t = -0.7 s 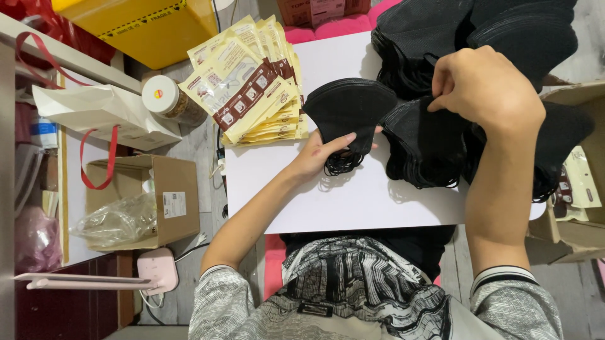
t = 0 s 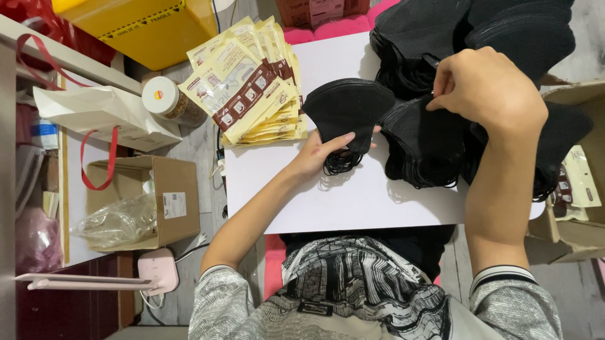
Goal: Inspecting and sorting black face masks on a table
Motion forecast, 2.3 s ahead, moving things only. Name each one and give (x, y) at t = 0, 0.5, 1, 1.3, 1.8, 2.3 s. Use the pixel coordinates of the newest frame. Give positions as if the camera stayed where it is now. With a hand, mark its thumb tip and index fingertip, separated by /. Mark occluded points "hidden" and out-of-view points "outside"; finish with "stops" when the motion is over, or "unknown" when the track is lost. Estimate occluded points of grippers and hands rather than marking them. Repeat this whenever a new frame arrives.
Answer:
right hand: (435, 105)/(442, 103) (434, 104)/(440, 106) (437, 108)/(443, 105) (438, 106)/(442, 103) (441, 107)/(442, 103) (446, 100)/(449, 96)

